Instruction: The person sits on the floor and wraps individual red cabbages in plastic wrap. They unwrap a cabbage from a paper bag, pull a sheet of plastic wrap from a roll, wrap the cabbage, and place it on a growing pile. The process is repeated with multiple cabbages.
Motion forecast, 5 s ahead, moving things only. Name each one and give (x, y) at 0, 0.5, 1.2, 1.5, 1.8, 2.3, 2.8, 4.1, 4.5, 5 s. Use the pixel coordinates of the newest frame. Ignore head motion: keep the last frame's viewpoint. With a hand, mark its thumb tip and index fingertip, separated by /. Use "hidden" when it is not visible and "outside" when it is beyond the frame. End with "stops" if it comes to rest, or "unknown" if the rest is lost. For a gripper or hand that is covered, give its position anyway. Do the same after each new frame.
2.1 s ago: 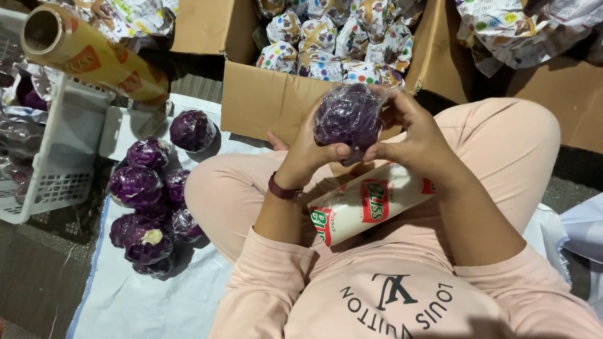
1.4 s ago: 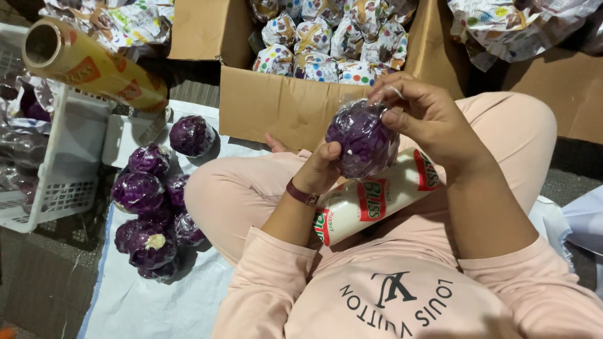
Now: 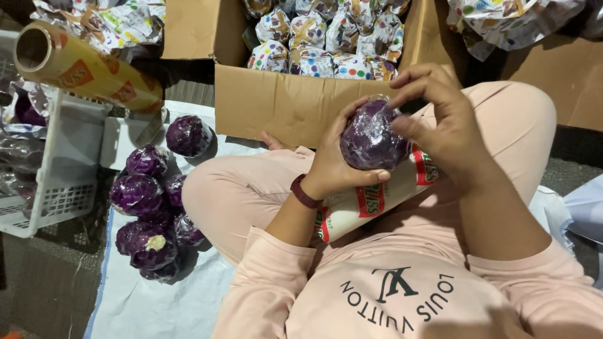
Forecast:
red cabbage: (374, 137) (382, 139) (379, 147) (368, 149) (363, 132) (326, 105) (358, 134) (166, 163) (163, 168) (166, 160)
left hand: (387, 174)/(367, 101) (398, 180)/(379, 103) (391, 190)/(368, 112) (389, 182)/(364, 115) (368, 162)/(351, 92) (338, 130)/(308, 72) (380, 173)/(337, 103) (191, 162)/(167, 141) (176, 165)/(150, 145) (163, 116)/(148, 94)
right hand: (392, 123)/(393, 107) (392, 110)/(408, 107) (414, 77)/(403, 72) (378, 119)/(351, 102) (407, 106)/(372, 77) (511, 97)/(541, 59) (380, 87)/(344, 114) (539, 76)/(528, 66) (597, 92)/(589, 81) (535, 155)/(529, 150)

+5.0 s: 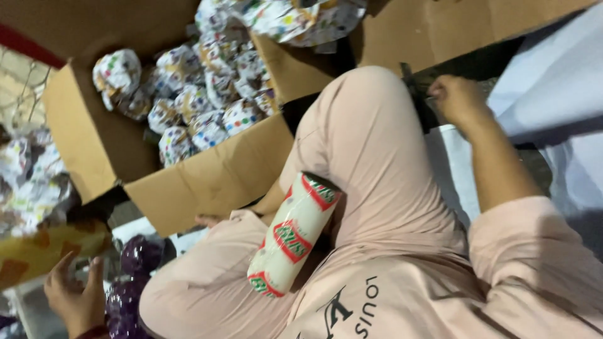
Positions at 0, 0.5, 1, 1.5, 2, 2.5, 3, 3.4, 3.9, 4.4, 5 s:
white Bliss plastic wrap roll: (293, 235) (293, 235) (293, 235) (293, 235) (292, 220) (296, 223) (289, 224) (293, 225) (295, 225) (295, 225) (300, 225)
left hand: (97, 261)/(72, 253) (142, 193)/(126, 176) (174, 173)/(166, 162) (160, 179)/(151, 171) (220, 192)/(207, 175) (259, 238)/(252, 257) (228, 234)/(233, 241) (232, 226)/(242, 228) (230, 229)/(242, 234) (228, 229)/(240, 236) (248, 231)/(239, 223)
right hand: (439, 95)/(432, 93) (421, 92)/(415, 90) (455, 121)/(469, 109) (331, 120)/(320, 128) (303, 186)/(288, 170) (305, 200)/(300, 190) (276, 203)/(273, 207) (281, 199)/(281, 206) (297, 199)/(299, 210) (288, 182)/(291, 190) (286, 173)/(286, 177)

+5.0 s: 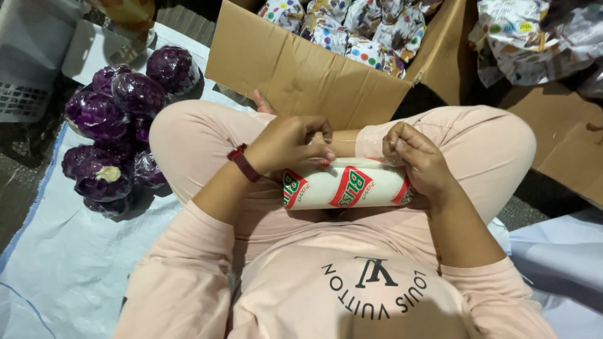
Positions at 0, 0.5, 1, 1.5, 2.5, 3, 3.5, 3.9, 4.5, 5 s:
red cabbage: hidden hidden hidden hidden (405, 15) (351, 7) (356, 34) (340, 11) outside outside
polka-dot paper wrapper: hidden hidden hidden hidden outside outside (359, 4) outside outside outside
left hand: (332, 153)/(325, 139) (318, 169)/(324, 169) (352, 27)/(365, 21) (340, 53)/(341, 53) (333, 11)/(351, 52) (352, 37)/(332, 10) (361, 69)/(330, 22) (336, 27)/(316, 17) outside (297, 2)/(307, 1)
right hand: (396, 141)/(391, 143) (388, 165)/(382, 169) (396, 46)/(390, 31) (345, 55)/(383, 34) (422, 31)/outside (380, 37)/outside (357, 4)/outside outside (376, 38)/(377, 45) outside

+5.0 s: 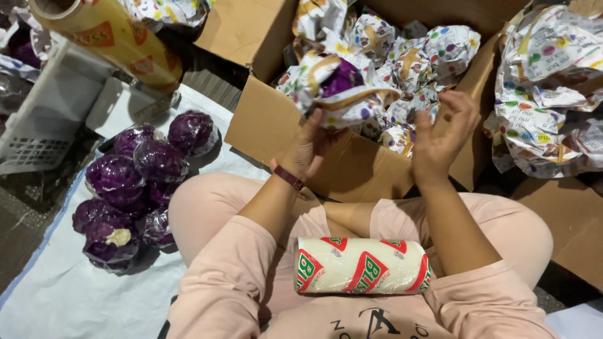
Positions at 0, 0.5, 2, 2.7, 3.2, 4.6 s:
red cabbage: (337, 83) (368, 112) (375, 110) (365, 96) (355, 87) (388, 112)
polka-dot paper wrapper: (339, 94) (368, 108) (350, 94) (342, 93) (335, 84) (352, 83)
left hand: (320, 106)/(327, 95) (367, 139)/(347, 111) (327, 109)/(364, 109) (311, 103)/(346, 96) (296, 108)/(325, 94) (342, 126)/(367, 127)
right hand: (417, 111)/(441, 96) (401, 118)/(396, 97) (361, 133)/(377, 118) (325, 166)/(327, 168) (331, 158)/(346, 145) (364, 144)/(400, 118)

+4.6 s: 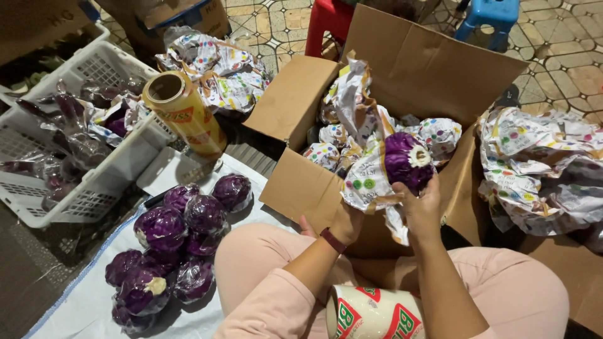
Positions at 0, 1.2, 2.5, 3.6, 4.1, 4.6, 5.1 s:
white Bliss plastic wrap roll: (377, 315) (377, 315) (395, 311) (412, 321) (455, 329) outside outside
red cabbage: (408, 162) (541, 191) (590, 300) (578, 299) (476, 271) (464, 281) (441, 281)
polka-dot paper wrapper: (367, 151) (323, 61) hidden hidden hidden hidden hidden
left hand: (361, 184)/(382, 185) (288, 63)/(316, 53) outside/(417, 291) (420, 283)/(416, 284) outside outside outside
right hand: (392, 185)/(418, 167) (571, 226)/(511, 178) outside/(568, 263) outside/(555, 259) (499, 287)/(458, 260) (478, 299)/(449, 257) (448, 309)/(425, 262)

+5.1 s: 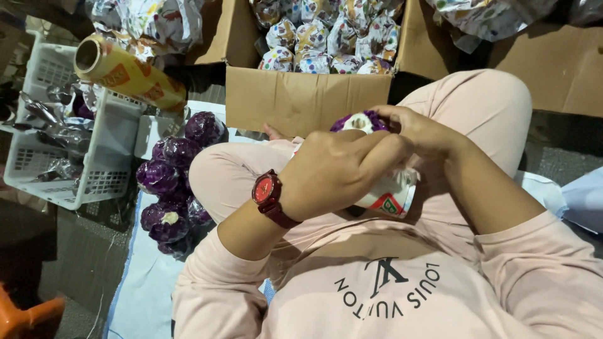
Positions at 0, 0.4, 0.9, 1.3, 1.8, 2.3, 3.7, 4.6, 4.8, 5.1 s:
red cabbage: (360, 127) (357, 133) (343, 170) (349, 177) (351, 182) (351, 182) (355, 187) (348, 176) stops
left hand: (384, 151)/(386, 158) (388, 161)/(399, 165) (368, 115)/(363, 108) (362, 125)/(357, 123) (363, 124)/(358, 126) (359, 128)/(354, 132) (371, 214)/(366, 170) (315, 157)/(320, 160) (319, 169)/(322, 185) (325, 170)/(324, 184)
right hand: (376, 151)/(359, 119) (369, 156)/(348, 125) (358, 177)/(347, 155) (380, 168)/(350, 140) (369, 139)/(365, 145) (371, 137)/(373, 140) (337, 170)/(331, 159) (344, 211)/(353, 149) (344, 210)/(354, 152) (346, 212)/(355, 155)

